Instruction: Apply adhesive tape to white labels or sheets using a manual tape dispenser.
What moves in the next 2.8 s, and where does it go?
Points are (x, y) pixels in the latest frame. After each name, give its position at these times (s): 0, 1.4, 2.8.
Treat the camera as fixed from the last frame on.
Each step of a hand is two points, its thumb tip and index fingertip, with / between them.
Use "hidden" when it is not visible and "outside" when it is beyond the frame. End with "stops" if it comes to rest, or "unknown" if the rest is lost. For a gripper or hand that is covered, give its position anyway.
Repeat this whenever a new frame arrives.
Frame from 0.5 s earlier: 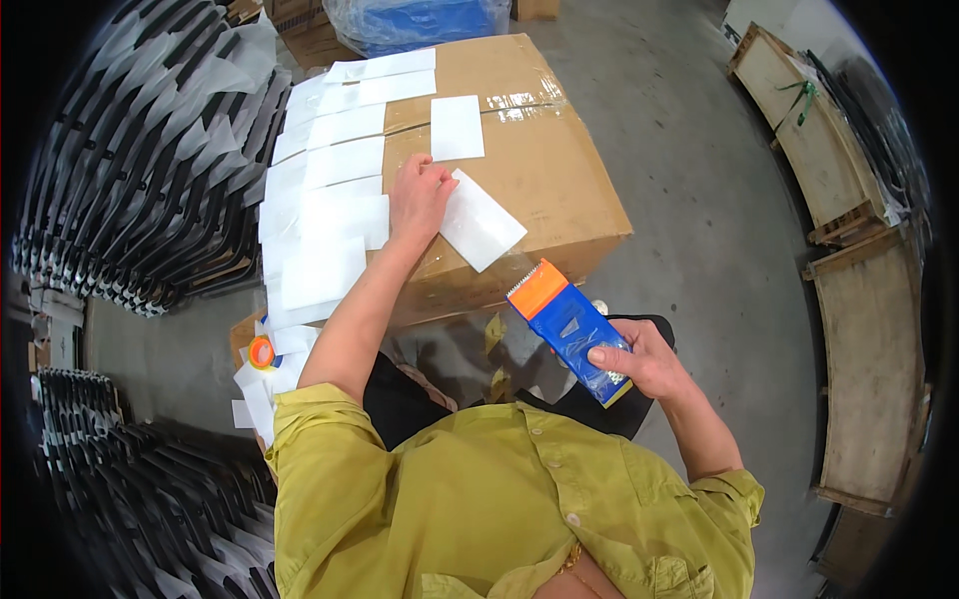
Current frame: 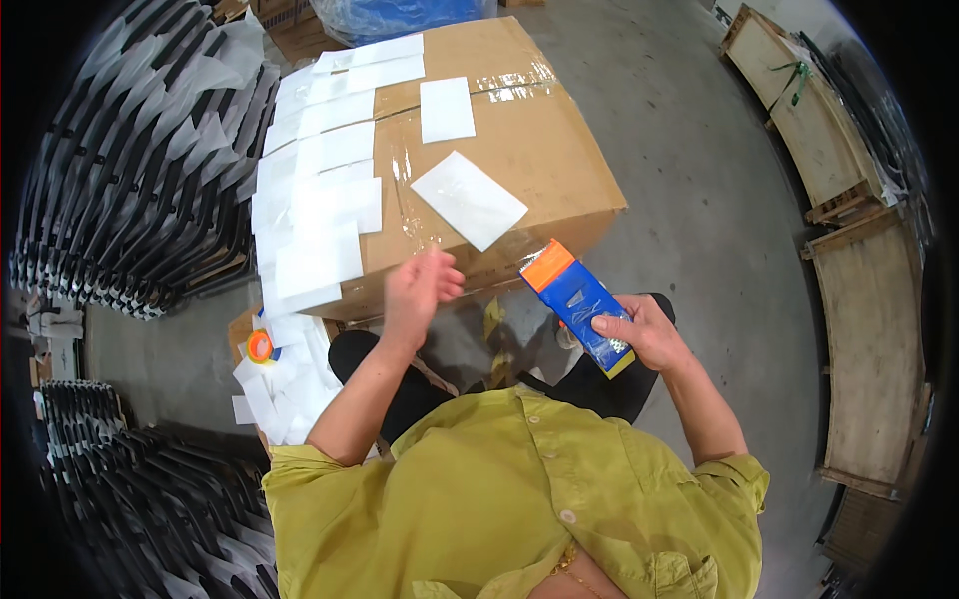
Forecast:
blue and orange tape dispenser: (580, 307) (586, 336) (591, 361)
white rectangular sheet: (469, 201) (392, 102) (400, 107)
left hand: (435, 250)/(450, 259) (375, 121)/(365, 104) (572, 285)/(568, 305)
right hand: (595, 321)/(585, 319) (599, 340)/(585, 351) (601, 406)/(595, 380)

